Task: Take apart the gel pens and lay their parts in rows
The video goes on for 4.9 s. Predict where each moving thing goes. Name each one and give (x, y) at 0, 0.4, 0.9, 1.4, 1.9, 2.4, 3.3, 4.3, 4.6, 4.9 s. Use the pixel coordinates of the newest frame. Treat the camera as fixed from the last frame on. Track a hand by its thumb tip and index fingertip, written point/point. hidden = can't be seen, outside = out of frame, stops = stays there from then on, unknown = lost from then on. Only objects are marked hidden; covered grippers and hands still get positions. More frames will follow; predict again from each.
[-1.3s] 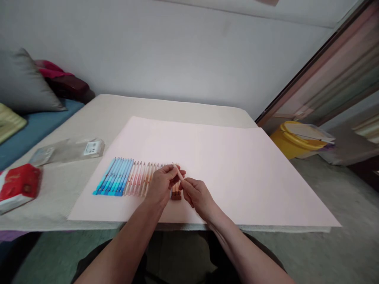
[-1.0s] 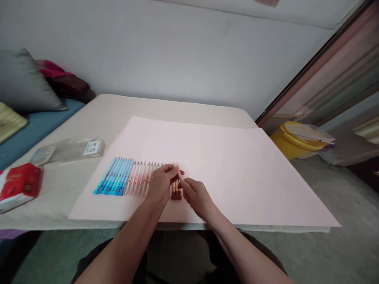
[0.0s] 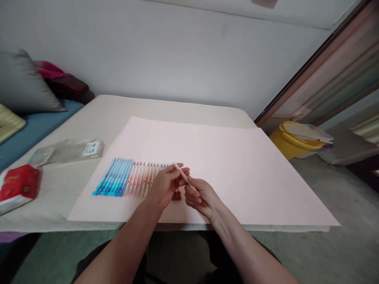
peach gel pen with brown top: (191, 187) (191, 187) (204, 177) (192, 190) (193, 188) (194, 190) (200, 197) (199, 194) stops
peach pen front section: hidden hidden hidden hidden hidden (169, 167) (159, 164) (178, 173) (179, 175) (179, 177)
left hand: (182, 169)/(183, 166) (183, 169)/(181, 173) (191, 182)/(190, 179) (182, 169)/(181, 175) (183, 170)/(184, 169) (171, 164)/(169, 167) (160, 162)/(161, 163) (181, 171)/(180, 172) (182, 173)/(181, 174) (181, 175)/(179, 176)
right hand: (189, 175)/(193, 192) (187, 176)/(184, 187) (203, 168)/(201, 177) (189, 177)/(185, 188) (190, 176)/(188, 188) (189, 177)/(185, 187) (189, 183)/(193, 191) (190, 179)/(192, 187) (187, 180)/(189, 188) (187, 177)/(186, 188)

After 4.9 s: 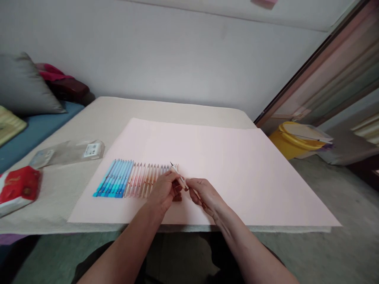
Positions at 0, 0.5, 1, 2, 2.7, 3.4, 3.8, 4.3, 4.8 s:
peach gel pen with brown top: (198, 196) (196, 193) (191, 190) (184, 180) (183, 176) (223, 148) (225, 140) (223, 140) (220, 139)
peach pen front section: (179, 178) (188, 186) (186, 181) (180, 173) (178, 170) (219, 146) (220, 139) stops
thin white pen refill: (179, 173) (190, 181) (189, 181) (179, 173) (177, 170) (221, 148) (222, 141) (220, 141) (217, 139)
left hand: (182, 176)/(180, 177) (193, 186)/(193, 181) (192, 183)/(190, 183) (185, 174)/(184, 173) (184, 173)/(183, 172) (185, 168)/(183, 166) (183, 163)/(181, 163) stops
right hand: (188, 178)/(187, 189) (192, 168)/(189, 177) (188, 171)/(187, 182) (185, 172)/(178, 175) (185, 178)/(187, 173) (226, 149)/(228, 146) (225, 140)/(227, 138) (224, 138)/(223, 136) (219, 139)/(216, 139)

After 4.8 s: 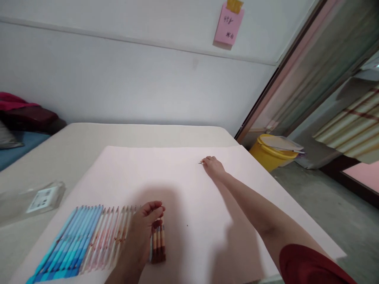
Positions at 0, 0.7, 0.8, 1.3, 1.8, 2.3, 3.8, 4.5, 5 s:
thin white pen refill: (203, 163) (207, 165) (207, 165) (207, 165) (207, 165) (207, 165) (208, 162) (212, 161) (211, 161)
left hand: (164, 207)/(161, 203) (144, 204)/(144, 201) (142, 207)/(141, 204) (132, 217)/(132, 213) (140, 215)/(139, 213) (147, 217)/(145, 215) (193, 203)/(191, 203) (211, 167)/(209, 161) (211, 168)/(209, 160)
right hand: (204, 163)/(202, 162) (197, 180)/(193, 175) (190, 193)/(186, 188) (164, 233)/(163, 222) (164, 233)/(165, 222) (165, 227)/(167, 220) (221, 163)/(217, 161) stops

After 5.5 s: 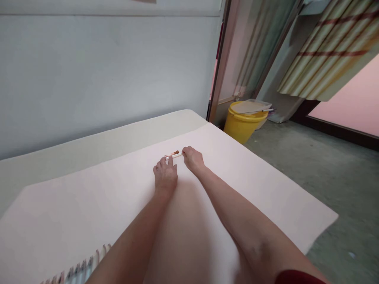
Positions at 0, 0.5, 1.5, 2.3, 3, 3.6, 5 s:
left hand: (175, 165)/(172, 157) (175, 165)/(172, 158) (175, 166)/(172, 158) (175, 165)/(172, 156) (151, 160)/(138, 151) outside outside

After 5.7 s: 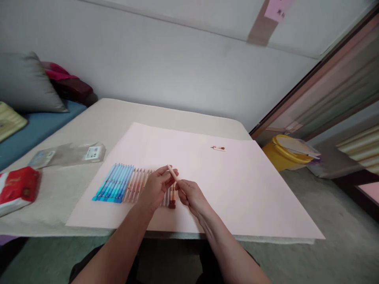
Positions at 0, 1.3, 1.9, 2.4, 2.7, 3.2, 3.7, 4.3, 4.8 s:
peach gel pen with brown top: (178, 181) (180, 184) (190, 176) (198, 170) (198, 170) (191, 177) (189, 178) (210, 177) (205, 186)
left hand: (172, 172)/(173, 168) (174, 173)/(172, 172) (168, 171)/(166, 170) (164, 171)/(164, 170) (165, 171)/(165, 170) (168, 171)/(167, 171) (173, 172)/(172, 172) (166, 169)/(164, 168) (166, 170)/(165, 170)
right hand: (179, 180)/(176, 190) (179, 185)/(181, 194) (190, 178)/(193, 175) (202, 171)/(203, 169) (203, 170)/(204, 169) (190, 176)/(190, 174) (191, 174)/(191, 174) (213, 175)/(215, 176) (207, 185)/(207, 186)

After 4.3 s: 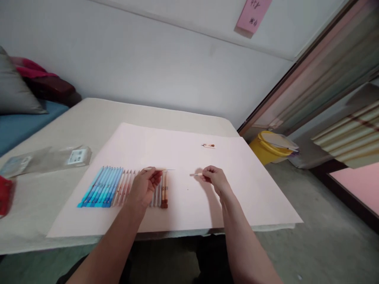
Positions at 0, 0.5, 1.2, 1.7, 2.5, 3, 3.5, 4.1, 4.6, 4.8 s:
peach gel pen with brown top: (200, 174) (195, 183) (191, 188) (188, 187) (183, 185) (183, 185) (183, 185) (183, 185) (183, 185) hidden
peach pen front section: (153, 169) (154, 170) (153, 170) (153, 169) (151, 168) (152, 169) (153, 170) (157, 172) (160, 173) (168, 177)
thin white pen refill: (166, 170) (167, 171) (166, 171) (166, 171) (165, 170) (165, 170) (167, 171) (174, 176) (177, 171) (171, 174)
left hand: (156, 169)/(154, 168) (156, 170)/(155, 170) (155, 170)/(154, 169) (155, 170)/(153, 169) (154, 169)/(152, 169) (154, 170)/(153, 169) (156, 170)/(154, 169) (156, 171)/(155, 171) (160, 171)/(159, 171) (167, 174)/(164, 175)
right hand: (203, 172)/(205, 173) (198, 183)/(198, 184) (194, 184)/(194, 186) (191, 186)/(187, 185) (187, 184)/(181, 183) (183, 185)/(179, 184) (185, 176)/(182, 173) (188, 177)/(187, 185) (191, 173)/(190, 182) (184, 176)/(183, 184)

